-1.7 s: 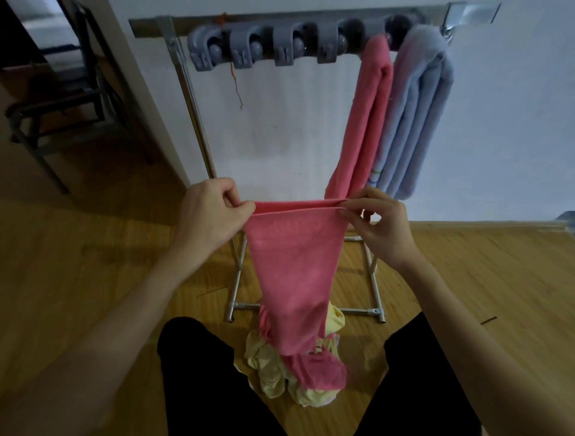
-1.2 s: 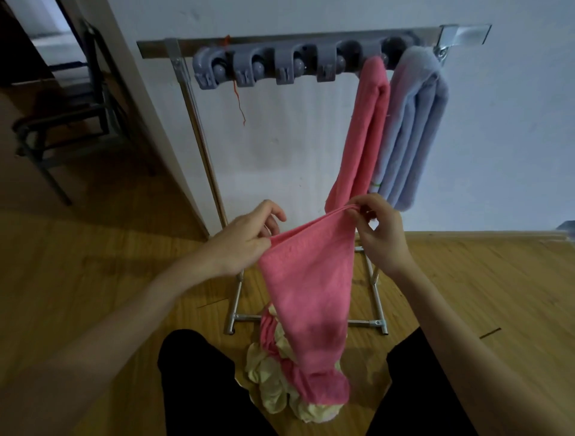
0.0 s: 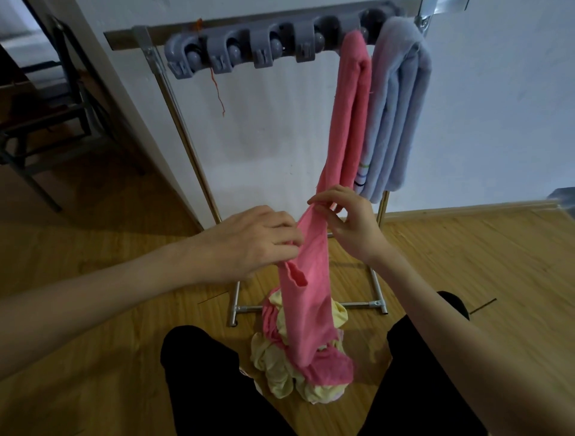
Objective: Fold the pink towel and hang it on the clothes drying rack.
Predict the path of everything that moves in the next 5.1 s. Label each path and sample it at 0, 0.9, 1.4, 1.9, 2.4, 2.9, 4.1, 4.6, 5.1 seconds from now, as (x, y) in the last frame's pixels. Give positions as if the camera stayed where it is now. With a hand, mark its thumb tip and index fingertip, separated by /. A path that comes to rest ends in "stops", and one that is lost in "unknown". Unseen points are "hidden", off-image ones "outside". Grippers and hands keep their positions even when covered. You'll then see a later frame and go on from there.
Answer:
pink towel: (308, 288) (297, 272) (298, 266) (290, 243) (292, 245) (293, 262) (322, 234) (329, 227) (341, 78)
left hand: (285, 258)/(289, 256) (304, 214)/(288, 216) (304, 200)/(287, 201) (277, 221)/(254, 162) (296, 287)/(290, 272) (279, 251)/(275, 258) (306, 223)/(305, 227) (292, 207)/(304, 222) (282, 106)/(314, 65)
right hand: (319, 207)/(309, 202) (321, 211)/(316, 199) (312, 202)/(309, 184) (305, 167)/(298, 161) (310, 158)/(303, 150) (373, 232)/(368, 227) (353, 223)/(352, 228) (377, 218)/(358, 223) (405, 83)/(372, 82)

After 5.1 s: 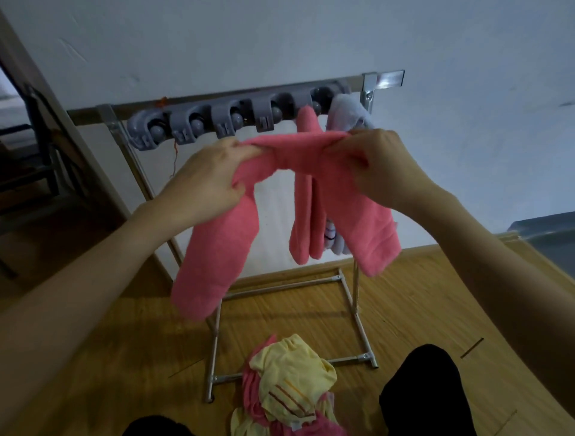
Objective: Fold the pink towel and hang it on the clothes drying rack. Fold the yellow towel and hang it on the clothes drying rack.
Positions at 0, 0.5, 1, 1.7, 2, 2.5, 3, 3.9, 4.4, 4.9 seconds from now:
pink towel: (295, 151) (300, 26) (300, 46) (302, 127) (308, 148) (312, 150) (316, 147) (295, 151) (292, 160) (300, 202)
left hand: (241, 178)/(269, 140) (251, 103)/(276, 67) (261, 136)/(284, 93) (284, 176)/(296, 139) (291, 199)/(283, 187) (296, 212)/(299, 207) (314, 171)/(304, 170) (268, 177)/(268, 176) (297, 194)/(295, 180) (273, 325)/(266, 304)
right hand: (353, 155)/(324, 154) (344, 92)/(331, 84) (334, 121)/(325, 100) (336, 163)/(321, 133) (336, 161)/(322, 133) (337, 162)/(323, 133) (338, 176)/(344, 159) (332, 189)/(334, 173) (321, 195)/(317, 198) (319, 296)/(317, 281)

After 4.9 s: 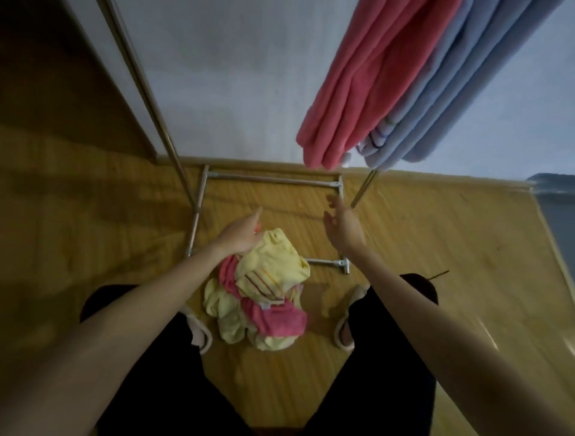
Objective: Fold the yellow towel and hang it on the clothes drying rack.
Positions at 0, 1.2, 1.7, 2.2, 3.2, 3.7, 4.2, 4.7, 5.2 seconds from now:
yellow towel with red and orange stripes: (270, 265) (265, 257) (263, 253) (267, 252) (298, 378) (273, 382) (262, 419) (252, 397) (240, 427)
left hand: (266, 230)/(261, 205) (247, 285)/(253, 276) (257, 275)/(257, 277) (270, 268)/(273, 272) (258, 283)/(264, 268) (234, 234)/(230, 254) (218, 214)/(209, 236) (189, 191)/(199, 203) (202, 175)/(218, 184)
right hand: (327, 213)/(329, 196) (277, 307)/(271, 294) (265, 297)/(268, 292) (299, 267)/(296, 267) (324, 243)/(320, 260) (297, 303)/(298, 265) (328, 241)/(331, 260) (313, 251)/(304, 241) (278, 279)/(277, 280)

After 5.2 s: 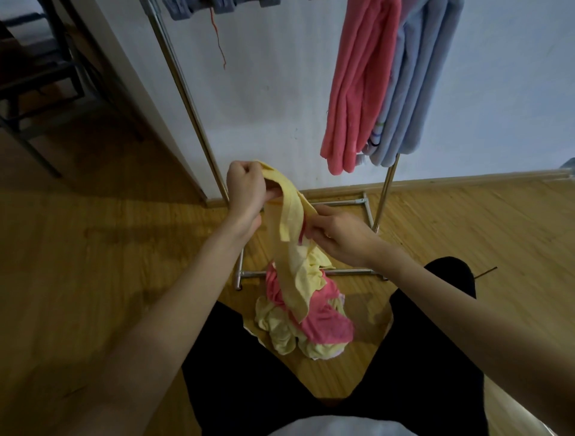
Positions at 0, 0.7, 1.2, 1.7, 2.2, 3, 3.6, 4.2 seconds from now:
yellow towel with red and orange stripes: (292, 247) (294, 243) (293, 239) (302, 234) (319, 232) (329, 239) (318, 228) (318, 214)
left hand: (254, 167)/(264, 169) (263, 155)/(275, 159) (244, 166)/(254, 178) (252, 160)/(252, 163) (300, 175)/(319, 154) (313, 202)/(315, 199) (331, 155)/(316, 156) (321, 133)/(305, 138)
right hand: (310, 229)/(310, 234) (287, 202)/(310, 209) (330, 189)/(329, 192) (342, 161)/(339, 158) (353, 147)/(350, 147) (332, 152)/(328, 150) (329, 142)/(328, 137) (341, 141)/(328, 124)

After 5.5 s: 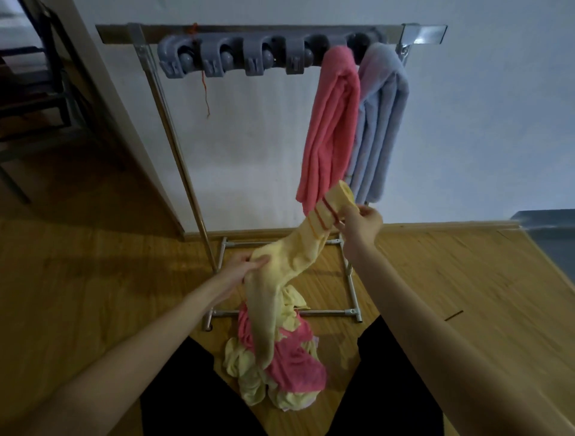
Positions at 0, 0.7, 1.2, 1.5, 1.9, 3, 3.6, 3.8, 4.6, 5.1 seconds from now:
yellow towel with red and orange stripes: (280, 263) (266, 276) (283, 270) (283, 262) (277, 266) (276, 68) (281, 101) (281, 108) (278, 121) (284, 180)
left hand: (272, 258)/(273, 262) (282, 256)/(280, 260) (275, 257)/(269, 265) (261, 251)/(263, 245) (247, 246)/(253, 263) (249, 44)/(265, 20) (270, 98)/(284, 75) (270, 122)/(282, 101) (260, 190)/(255, 188) (252, 272)/(251, 262)
right hand: (343, 214)/(345, 211) (287, 271)/(267, 250) (297, 253)/(312, 250) (318, 251)/(322, 245) (325, 256)/(308, 266) (293, 69)/(303, 44) (300, 101)/(307, 80) (300, 117)/(310, 85) (290, 174)/(292, 178) (292, 250)/(294, 240)

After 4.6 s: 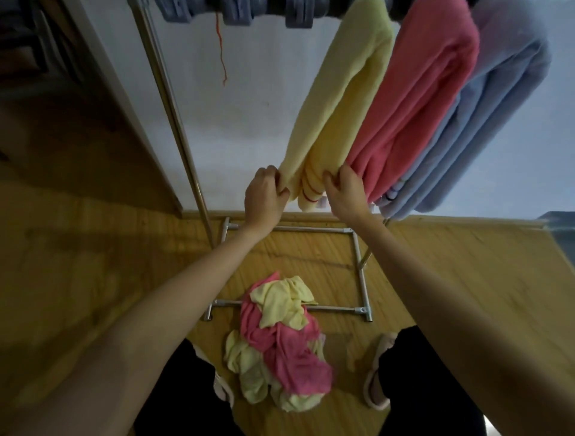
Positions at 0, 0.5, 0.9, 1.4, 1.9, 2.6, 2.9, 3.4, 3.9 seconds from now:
yellow towel with red and orange stripes: (337, 108) (347, 122) stops
plain yellow towel: (283, 301) (283, 301) (283, 301) (283, 301) (280, 299) (288, 317) (305, 290) (322, 284) (330, 315)
left hand: (284, 187)/(277, 184) (265, 278)/(262, 264) (253, 338)/(253, 333) (265, 319)/(266, 317) (268, 314)/(267, 313) (292, 287)/(298, 291) (312, 261)/(321, 265) (308, 227)/(319, 233) (257, 258)/(260, 257)
right hand: (327, 172)/(330, 178) (314, 258)/(316, 245) (299, 324)/(299, 303) (295, 328)/(291, 310) (280, 320)/(275, 308) (293, 332)/(294, 302) (309, 330)/(330, 288) (359, 324)/(356, 307) (387, 287)/(380, 290)

